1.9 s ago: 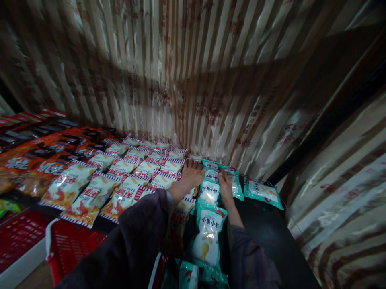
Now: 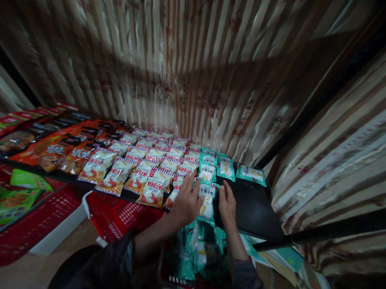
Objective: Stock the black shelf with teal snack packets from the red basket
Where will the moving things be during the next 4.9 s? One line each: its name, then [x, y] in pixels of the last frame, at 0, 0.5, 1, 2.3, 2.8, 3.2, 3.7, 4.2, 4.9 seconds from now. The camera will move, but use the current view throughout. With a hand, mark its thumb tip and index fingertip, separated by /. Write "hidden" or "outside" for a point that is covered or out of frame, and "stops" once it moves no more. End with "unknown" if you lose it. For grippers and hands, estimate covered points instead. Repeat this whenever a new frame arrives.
teal snack packet: [206, 201] [203, 195] [201, 193] [203, 205] stops
teal snack packet: hidden hidden hidden [188, 236] [192, 244] [196, 258] [194, 265] [201, 276] [213, 259]
left hand: [203, 197]/[201, 180] [199, 214]/[205, 196] [198, 212]/[203, 194] [189, 242]/[188, 228] [184, 244]/[185, 236] [185, 263]/[182, 243] [189, 241]/[184, 240] [195, 247]/[191, 243] [205, 278]/[199, 252]
right hand: [221, 186]/[222, 180] [211, 190]/[214, 183] [208, 191]/[209, 182] [193, 246]/[192, 232] [203, 242]/[199, 236] [203, 265]/[202, 244] [212, 258]/[208, 239] [220, 241]/[219, 241] [231, 234]/[229, 232]

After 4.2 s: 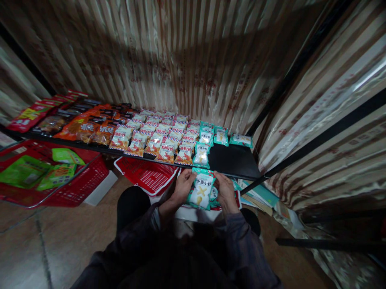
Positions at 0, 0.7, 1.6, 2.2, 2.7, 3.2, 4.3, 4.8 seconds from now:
teal snack packet: [202, 189] [209, 182] [207, 185] [199, 169] [205, 174] [208, 174] [193, 174] [197, 176]
left hand: [198, 173]/[195, 175] [204, 186]/[200, 180] [201, 184]/[200, 182] [196, 170]/[194, 171] [201, 175]/[199, 174] [203, 175]/[201, 167] [183, 157]/[184, 159] [186, 158]/[187, 160]
right hand: [213, 172]/[213, 175] [221, 169]/[220, 171] [213, 163]/[211, 165] [207, 182]/[208, 183] [213, 182]/[216, 184] [212, 191]/[212, 191] [206, 187]/[211, 185] [209, 187]/[212, 190]

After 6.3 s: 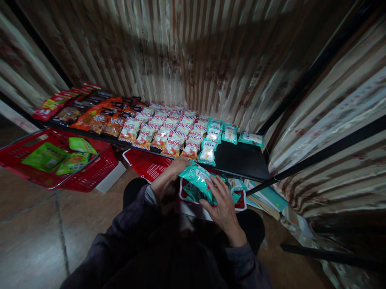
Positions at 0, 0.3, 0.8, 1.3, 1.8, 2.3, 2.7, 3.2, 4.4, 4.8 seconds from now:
teal snack packet: [200, 179] [202, 179] [212, 175] [214, 177] [214, 177] [222, 175] [221, 171] [224, 178] [219, 169] [226, 165]
left hand: [193, 164]/[189, 165] [195, 163]/[190, 165] [204, 161]/[202, 164] [214, 174]/[211, 168] [216, 174]/[212, 167] [225, 175]/[219, 169] [225, 170]/[217, 166] [224, 182]/[221, 169] [214, 167]/[213, 171] [222, 164]/[219, 167]
right hand: [205, 197]/[205, 181] [207, 193]/[208, 178] [218, 184]/[219, 180] [222, 183]/[219, 181] [222, 184]/[220, 182] [227, 184]/[226, 181] [226, 182]/[225, 178] [239, 171]/[233, 173] unknown

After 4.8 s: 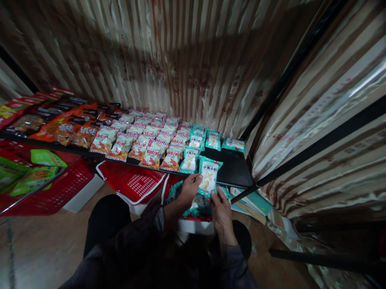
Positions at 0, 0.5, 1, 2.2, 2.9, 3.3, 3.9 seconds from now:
teal snack packet: [208, 176] [216, 174] [215, 164] [214, 142] stops
left hand: [204, 175]/[201, 178] [208, 176]/[207, 174] [209, 171]/[207, 166] [215, 153]/[210, 146] stops
right hand: [212, 191]/[213, 186] [218, 188]/[219, 184] [219, 177]/[220, 173] [218, 148]/[218, 147] [218, 150]/[221, 147] [217, 150]/[217, 145] [216, 151]/[218, 144]

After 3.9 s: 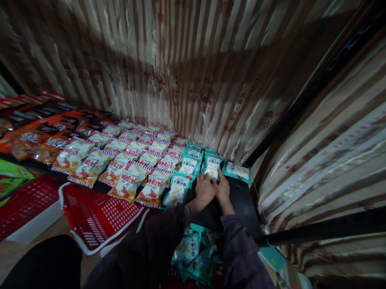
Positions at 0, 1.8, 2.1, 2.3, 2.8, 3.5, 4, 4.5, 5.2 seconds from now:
teal snack packet: [212, 167] [207, 179] stops
teal snack packet: hidden [161, 238] [163, 241] [164, 244] [164, 254] [167, 270] outside [155, 256] [159, 255]
left hand: [212, 180]/[207, 174] [163, 237]/[162, 232] unknown
right hand: [215, 178]/[217, 169] [152, 254]/[158, 235] [154, 256]/[164, 231] [162, 253]/[168, 234] [177, 262]/[178, 257] [186, 259]/[191, 248] [163, 263]/[167, 256] [171, 266]/[174, 244] [156, 285]/[171, 249]

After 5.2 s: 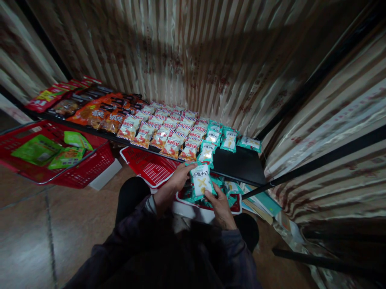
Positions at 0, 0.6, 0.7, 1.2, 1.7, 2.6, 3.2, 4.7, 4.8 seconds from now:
teal snack packet: [201, 181] [201, 183] [202, 181] [206, 181] [211, 178] [210, 177] [211, 176] [204, 176] [204, 176]
right hand: [204, 191]/[207, 181] [207, 193]/[210, 185] [209, 192]/[212, 189] [211, 193]/[213, 194] [212, 194]/[214, 195] [210, 191]/[212, 195] [211, 189]/[214, 194] [216, 186]/[218, 188] [214, 187]/[217, 188]

